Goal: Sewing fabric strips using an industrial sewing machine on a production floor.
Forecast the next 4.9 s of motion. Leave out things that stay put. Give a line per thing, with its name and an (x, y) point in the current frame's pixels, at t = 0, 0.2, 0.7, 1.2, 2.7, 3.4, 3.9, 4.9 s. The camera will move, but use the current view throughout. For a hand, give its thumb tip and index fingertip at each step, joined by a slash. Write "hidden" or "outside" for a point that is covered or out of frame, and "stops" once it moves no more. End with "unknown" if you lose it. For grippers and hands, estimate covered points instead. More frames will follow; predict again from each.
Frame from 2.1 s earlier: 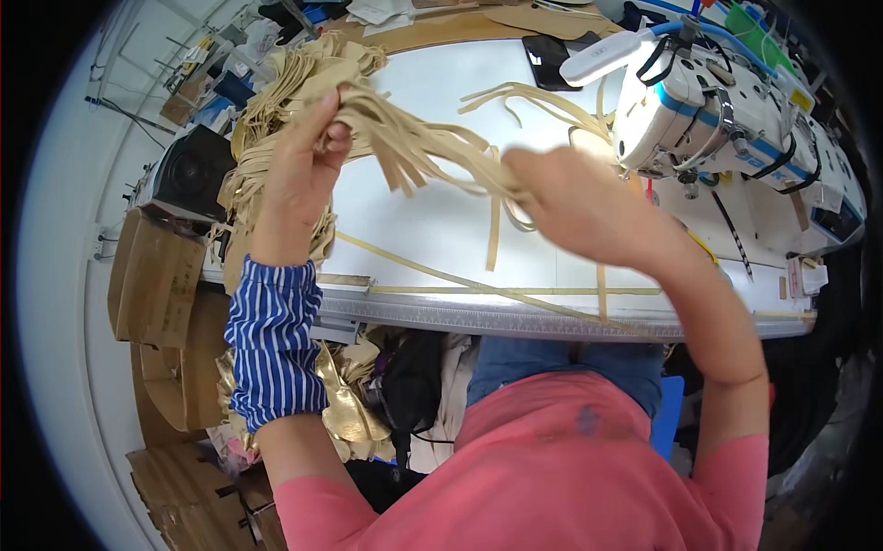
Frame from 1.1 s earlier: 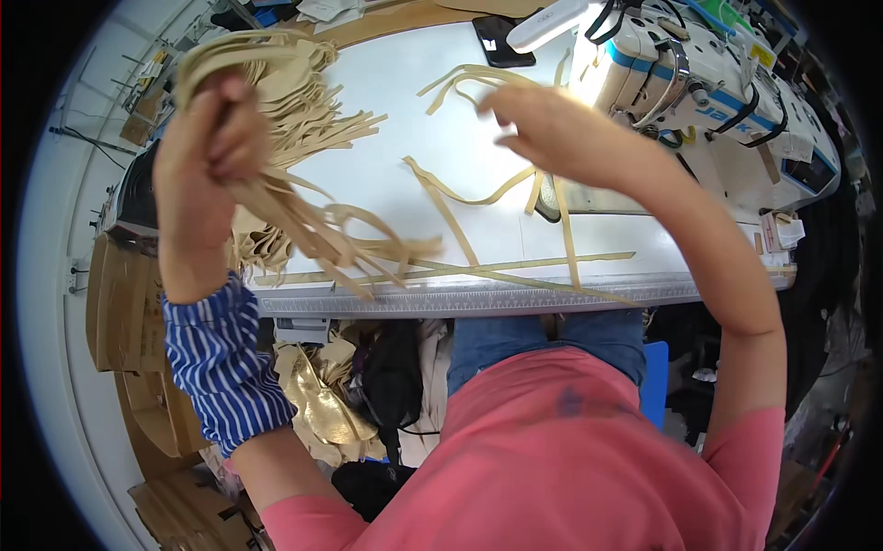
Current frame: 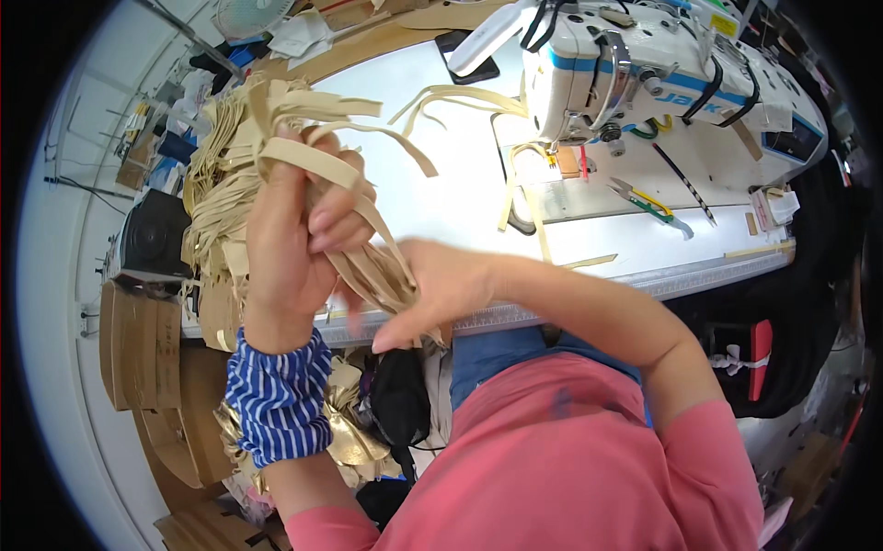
large bundle of beige fabric strips: (345, 241) (391, 235) (384, 188) (346, 181) (358, 199) stops
small bunch of beige fabric strips: (448, 95) (448, 95) (448, 95) (448, 95) (428, 68) (380, 77) (395, 94) (395, 93)
yellow and green thread snips: (646, 204) (646, 204) (646, 204) (646, 204) (638, 203) (417, 137) (419, 110) (416, 111)
left hand: (282, 129)/(326, 158) (299, 163)/(325, 187) (349, 173)/(366, 184) (326, 187)/(339, 195) (404, 47)/(416, 56) (349, 63)/(362, 73) (372, 87)/(376, 95) (386, 92)/(388, 92)
right hand: (395, 353)/(344, 280) (489, 311)/(480, 297) (473, 180)/(468, 157) (500, 234)/(492, 213) (653, 214)/(651, 202) (414, 110)/(392, 155) (423, 75)/(396, 122) (419, 88)/(408, 133)

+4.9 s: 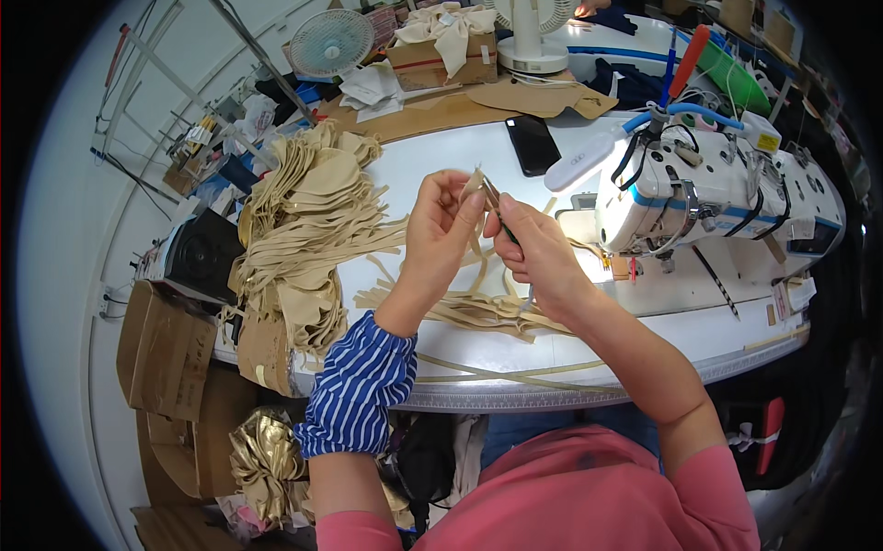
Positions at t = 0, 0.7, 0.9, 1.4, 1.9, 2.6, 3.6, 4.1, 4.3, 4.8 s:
left hand: (476, 191)/(474, 189) (472, 196)/(472, 186) (464, 191)/(466, 179) (456, 188)/(463, 180) (454, 189)/(459, 184) (464, 200)/(461, 189) (466, 200)/(459, 195) (463, 201)/(456, 196) (472, 208)/(462, 202) (477, 199)/(464, 193)

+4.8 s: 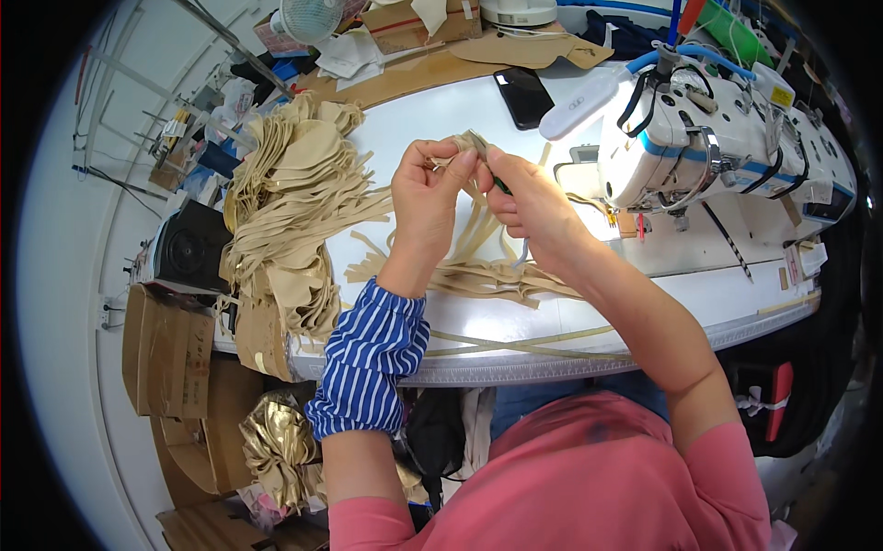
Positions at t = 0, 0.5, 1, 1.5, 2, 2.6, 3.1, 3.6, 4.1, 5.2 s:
large bundle of beige fabric strips: (472, 277) (472, 277) (472, 277) (472, 277) (472, 277) (472, 277) (472, 277) (472, 277) (496, 285) (731, 422)
small bunch of beige fabric strips: (469, 145) (444, 136) (409, 106) (396, 124) (517, 168) (402, 167) (611, 241) (492, 266) (493, 274) hidden
yellow and green thread snips: (497, 179) (503, 159) (443, 112) (429, 106) (604, 201) (692, 276) (724, 254) stops
left hand: (467, 156)/(452, 150) (432, 139)/(420, 136) (400, 100)/(390, 94) (361, 140)/(356, 93) (448, 217)/(460, 226) (378, 146)/(392, 137) (590, 241)/(611, 210) (396, 248)/(404, 246) (426, 286)/(434, 258) (682, 389)/(689, 387)
right hand: (491, 150)/(487, 188) (469, 161)/(485, 181) (399, 158)/(410, 139) (376, 128)/(396, 133) (532, 166)/(529, 163) (673, 290)/(669, 265) (686, 330)/(688, 243) (600, 300)/(595, 271) (596, 288)/(587, 267) (678, 457)/(684, 454)

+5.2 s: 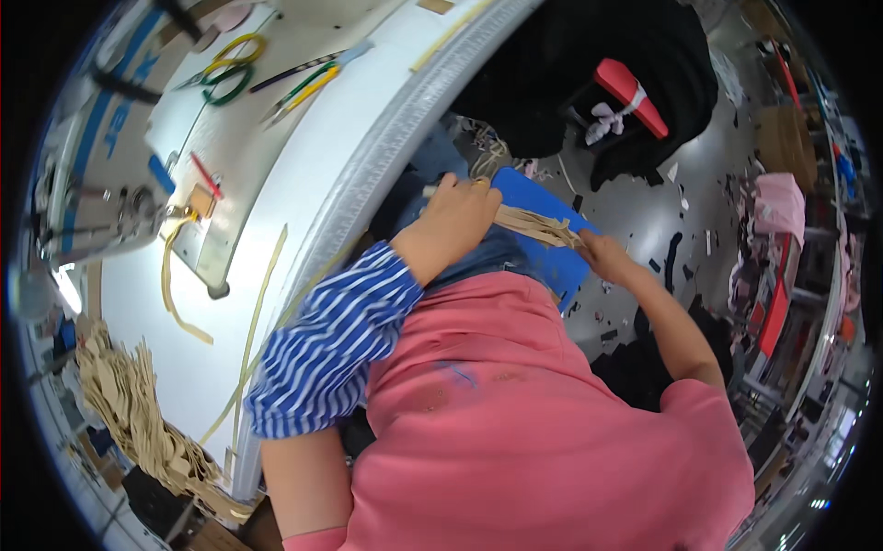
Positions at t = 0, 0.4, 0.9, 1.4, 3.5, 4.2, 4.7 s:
large bundle of beige fabric strips: (517, 220) (529, 226) (502, 210) (502, 210) (502, 210) (502, 210) hidden
beige fabric strip: hidden hidden hidden hidden (194, 334) (224, 309) (215, 320)
left hand: (469, 215)/(480, 203) (464, 223)/(483, 203) (395, 314)/(391, 290) (163, 373)/(153, 363) (184, 347)/(174, 334) (216, 335)/(212, 326) (212, 335)/(211, 326)
right hand: (574, 249)/(579, 240) (580, 288)/(587, 279) (593, 270)/(591, 240) (327, 315)/(290, 314) (199, 300)/(193, 300) (273, 214)/(262, 215) (249, 279)/(224, 272)

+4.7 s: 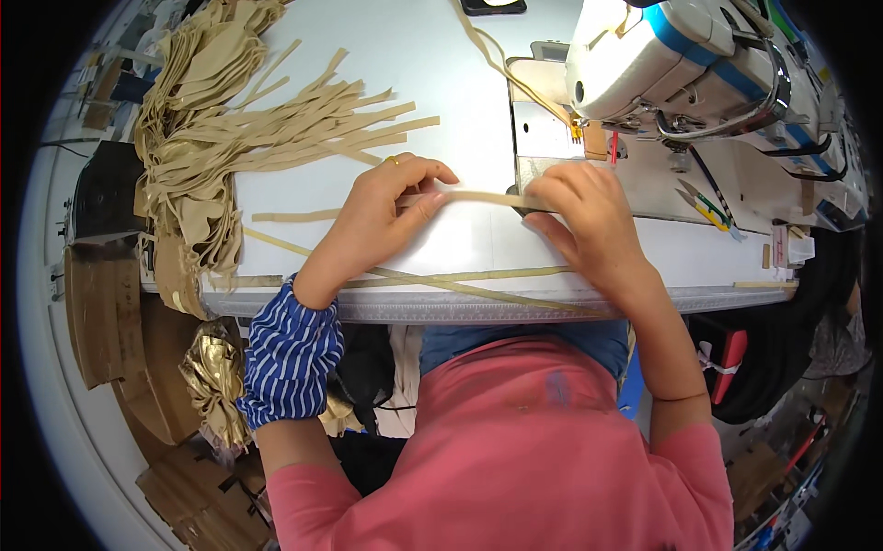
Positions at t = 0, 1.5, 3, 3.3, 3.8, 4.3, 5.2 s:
beige fabric strip: (462, 196) (481, 199) (517, 207) (519, 206) (365, 176) (543, 179) (498, 145)
left hand: (440, 199)/(446, 190) (450, 200)/(449, 198) (510, 208)/(512, 198) (508, 215)/(507, 202) (380, 153)/(387, 145) (540, 176)/(532, 174) (533, 173)/(543, 119)
right hand: (538, 220)/(537, 191) (537, 203)/(530, 194) (528, 204)/(535, 200) (527, 203)/(532, 198) (518, 232)/(517, 222) (576, 246)/(578, 223) (548, 225)/(554, 188)

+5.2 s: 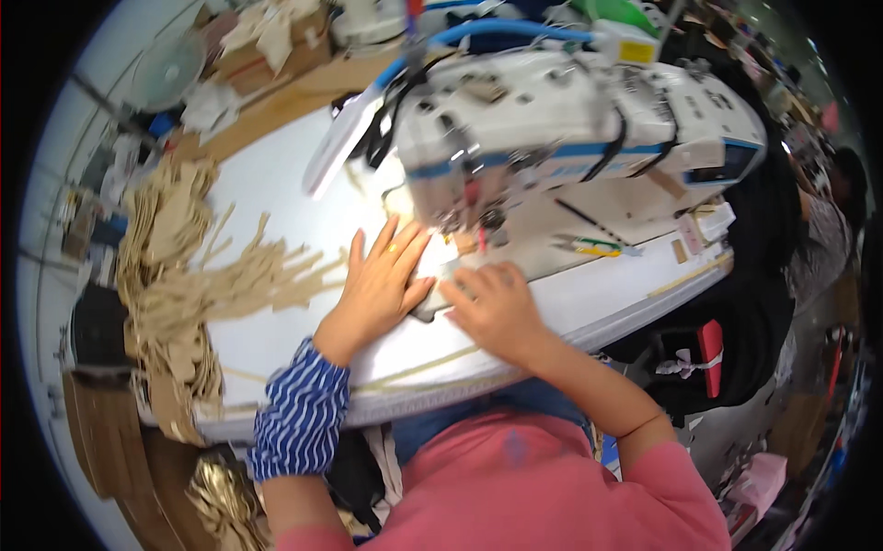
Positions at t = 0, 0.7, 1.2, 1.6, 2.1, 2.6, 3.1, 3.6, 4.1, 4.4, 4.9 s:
beige fabric strip: (393, 269) (431, 285) (436, 286) (442, 269) (447, 267) (445, 256) (444, 247) stops
left hand: (427, 282)/(423, 235) (426, 299)/(434, 283) (424, 303)/(435, 283) (428, 290)/(441, 269) (429, 285)/(439, 264) (428, 274)/(436, 256) (428, 266)/(434, 250) (429, 262)/(435, 250) (428, 252)/(431, 243) stops
right hand: (450, 320)/(442, 290) (460, 316)/(449, 286) (461, 313)/(451, 282) (465, 302)/(455, 270) (478, 289)/(463, 266) (473, 284)/(455, 264) (471, 274)/(455, 252) (472, 273)/(456, 252) (510, 236)/(512, 241) stops

